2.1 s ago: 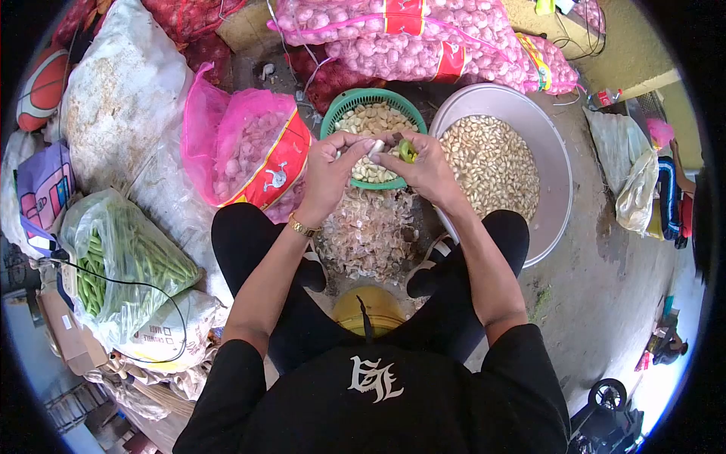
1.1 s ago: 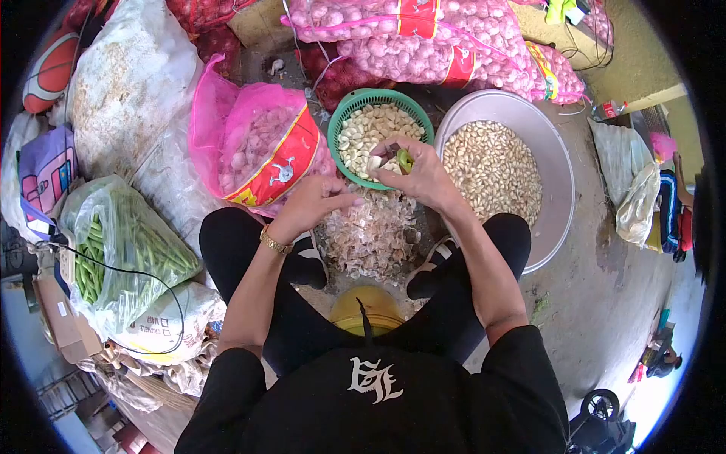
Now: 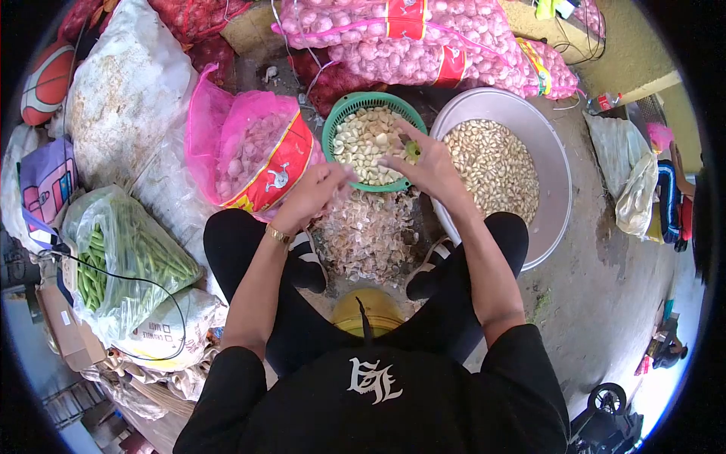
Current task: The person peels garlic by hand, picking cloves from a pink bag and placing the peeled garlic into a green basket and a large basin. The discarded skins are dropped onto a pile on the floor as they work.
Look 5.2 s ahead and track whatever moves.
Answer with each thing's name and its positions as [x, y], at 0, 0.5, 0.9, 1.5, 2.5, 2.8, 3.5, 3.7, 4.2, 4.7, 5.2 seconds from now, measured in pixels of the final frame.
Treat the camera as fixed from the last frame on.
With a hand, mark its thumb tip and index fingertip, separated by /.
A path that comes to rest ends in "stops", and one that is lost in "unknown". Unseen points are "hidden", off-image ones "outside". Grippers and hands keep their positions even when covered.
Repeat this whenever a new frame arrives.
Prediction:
small knife with yellow handle: [413, 153] [388, 169] [408, 155] [410, 165] [406, 199] [409, 202] [416, 189] [416, 189] [424, 194] [417, 194] [417, 200]
pale garlic clove: hidden [363, 168] [370, 155] [362, 149] [370, 145] [372, 146] [384, 136] [383, 138] [382, 148] [376, 146] [371, 154]
left hand: [346, 168]/[351, 187] [359, 143]/[376, 162] [355, 148]/[372, 153] [357, 154]/[365, 145] [364, 155]/[368, 143] [364, 155]/[370, 142] [325, 140]/[354, 140] [334, 146]/[351, 143] [378, 152]/[384, 149] [373, 153]/[376, 147] [370, 164]/[366, 154]
right hand: [390, 156]/[398, 136] [365, 174]/[366, 161] [382, 156]/[378, 148] [383, 139]/[387, 131] [382, 138]/[381, 171] [382, 137]/[386, 171] [394, 127]/[399, 160] [394, 128]/[400, 161] [393, 140]/[392, 173] [393, 135]/[391, 174] [376, 149]/[379, 173]

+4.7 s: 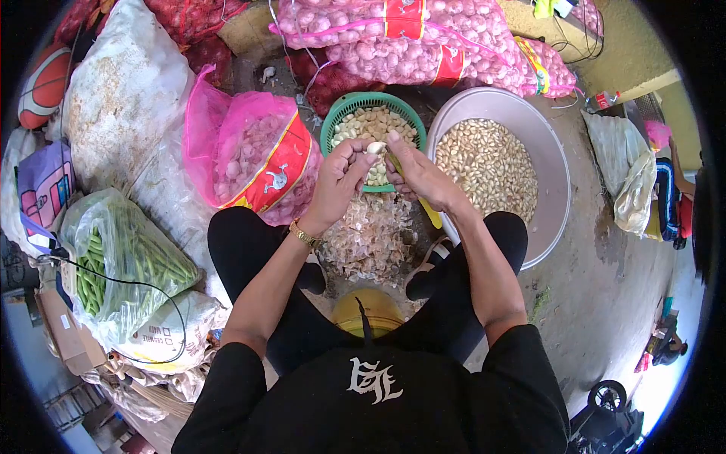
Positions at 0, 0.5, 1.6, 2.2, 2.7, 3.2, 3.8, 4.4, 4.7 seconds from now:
small knife with yellow handle: [417, 195] [417, 201] [400, 187] [390, 201] [404, 189] [413, 191] [416, 204] [403, 171] [406, 179]
pale garlic clove: [375, 148] [371, 156] [358, 154] [350, 186] [372, 179] [352, 171] [348, 158] [363, 156] [364, 154]
left hand: [372, 154]/[376, 149] [370, 166]/[366, 156] [358, 162]/[362, 156] [334, 143]/[349, 157] [368, 189]/[377, 186] [357, 172]/[360, 169] [341, 159]/[357, 155] [358, 168]/[358, 156] [359, 161]/[364, 145]
right hand: [393, 136]/[390, 175] [376, 151]/[379, 174] [365, 173]/[373, 161] [361, 204]/[370, 187] [375, 177]/[386, 175] [382, 183]/[391, 177] [369, 216]/[380, 201] [369, 158]/[365, 154] [373, 150]/[366, 153]

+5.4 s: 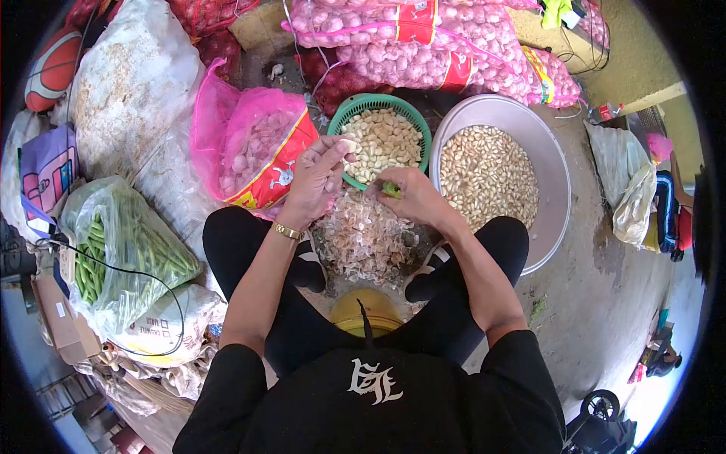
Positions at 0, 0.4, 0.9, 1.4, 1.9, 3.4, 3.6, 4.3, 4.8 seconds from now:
small knife with yellow handle: [394, 191] [396, 165] [405, 169] [416, 176] [423, 181] [423, 211] [414, 214] [382, 178] [389, 232]
pale garlic clove: [349, 153] [367, 154] [378, 162] [375, 170] [376, 177] hidden hidden hidden hidden
long tan garlic clove: hidden hidden hidden hidden hidden [347, 150] [342, 148] [331, 171] [342, 144]
left hand: [340, 144]/[348, 143] [355, 150]/[362, 154] [369, 154]/[372, 163] [370, 164]/[368, 169] [372, 167]/[370, 169] [350, 122]/[360, 127] [344, 121]/[355, 124] [333, 141]/[347, 140] [335, 114]/[358, 111]
right hand: [377, 201]/[376, 189] [373, 166]/[385, 149] [378, 170]/[396, 159] [377, 181]/[390, 167] [380, 188]/[391, 171] [382, 211]/[401, 202] [379, 212]/[393, 201] [366, 168]/[363, 162] [366, 227]/[368, 221]

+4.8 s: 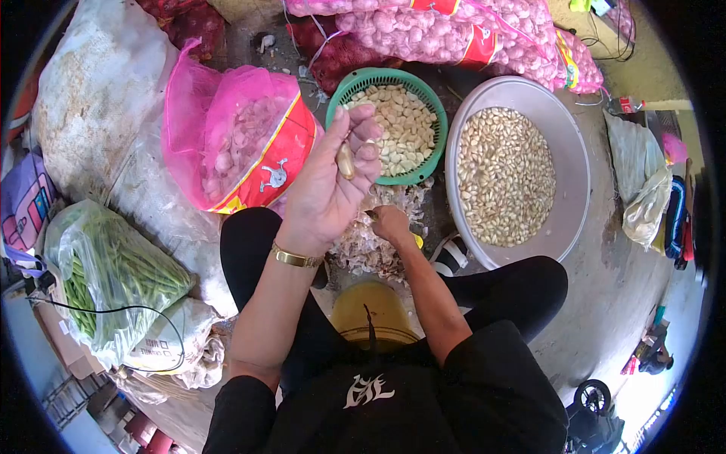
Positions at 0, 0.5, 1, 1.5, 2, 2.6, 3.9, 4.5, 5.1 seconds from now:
small knife with yellow handle: [397, 229] [405, 230] [402, 225] [380, 172] [379, 169] [386, 221] [377, 221] [402, 204] [403, 202]
long tan garlic clove: [345, 160] [333, 155] [321, 155] [310, 152] [312, 151] [335, 152] [369, 145] [365, 148] [372, 157]
left hand: [335, 117]/[368, 112] [321, 112]/[349, 106] [305, 111]/[334, 106] [293, 108]/[326, 101] [293, 108]/[325, 101] [317, 109]/[349, 107] [366, 135]/[376, 93] [355, 134]/[363, 108] [363, 140]/[374, 112]
right hand: [372, 224]/[374, 216] [382, 218]/[386, 208] [381, 214]/[383, 202] [360, 162]/[358, 154] [362, 164]/[359, 155] [369, 219]/[374, 206] [363, 213]/[366, 207] [374, 179]/[375, 170] [369, 164]/[371, 157]

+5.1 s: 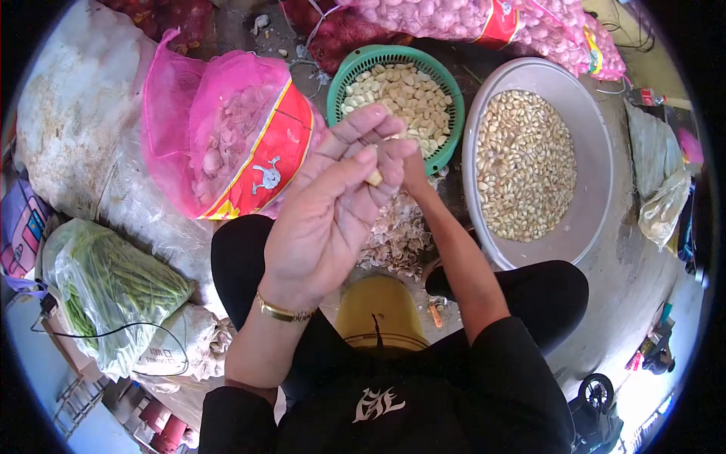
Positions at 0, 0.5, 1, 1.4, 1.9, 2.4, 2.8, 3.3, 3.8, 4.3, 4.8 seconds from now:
small knife with yellow handle: [415, 197] [416, 195] [474, 311] [474, 269] [455, 240] [442, 208] [445, 241] [453, 274] [456, 259] [468, 270] [472, 306]
long tan garlic clove: [372, 175] [358, 185] [361, 214] [408, 220] [377, 188] [373, 190] [359, 178] [381, 203] [390, 210] [413, 213] [409, 232]
left hand: [359, 153]/[374, 109] [345, 169]/[360, 116] [390, 237]/[392, 159] [423, 249]/[407, 153] [369, 208]/[371, 176] [369, 214]/[374, 185] [358, 191]/[359, 162] [356, 211]/[376, 173] [385, 226]/[401, 173] [395, 226]/[407, 205] [391, 226]/[398, 202]
right hand: [377, 155]/[378, 146] [393, 149]/[392, 148] [462, 242]/[448, 222] [416, 242]/[415, 219] [391, 211]/[390, 199] [396, 198]/[400, 189] [398, 249]/[404, 235] [411, 225]/[419, 204] [434, 202]/[440, 183] [433, 220]/[425, 203] [428, 249]/[435, 262]

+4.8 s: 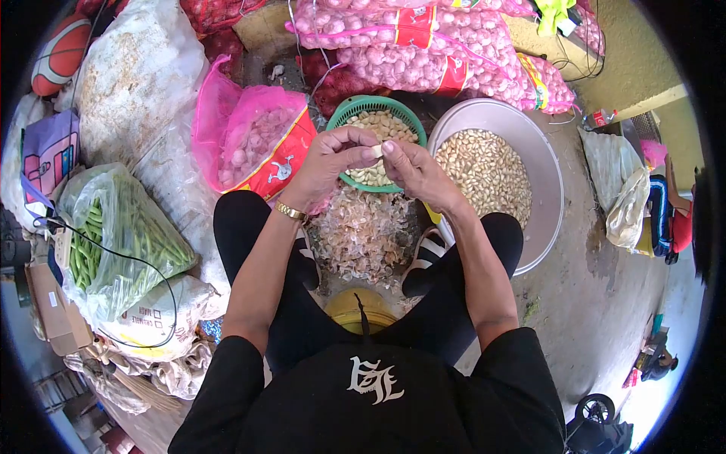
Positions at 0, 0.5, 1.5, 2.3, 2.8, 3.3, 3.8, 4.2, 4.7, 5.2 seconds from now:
small knife with yellow handle: [420, 193] [408, 174] [401, 196] [393, 200] [389, 192] [402, 207] [393, 187] [401, 180] [397, 173] [400, 180]
long tan garlic clove: [378, 150] [372, 151] [340, 136] [338, 137] [342, 139] [346, 140] [353, 151] [359, 155] [364, 152] [352, 152]
left hand: [369, 150]/[372, 141] [371, 154]/[378, 144] [329, 134]/[339, 125] [326, 139]/[339, 124] [329, 141]/[340, 127] [332, 142]/[343, 129] [342, 149]/[350, 136] [352, 156]/[358, 143] [360, 157]/[364, 142] [347, 155]/[353, 139]
right hand: [386, 144]/[394, 171] [375, 146]/[389, 147] [360, 204]/[373, 190] [366, 212]/[370, 191] [368, 199]/[370, 179] [370, 217]/[367, 205] [368, 191]/[368, 176] [378, 177]/[376, 161] [375, 177]/[378, 163] [375, 177]/[377, 168]

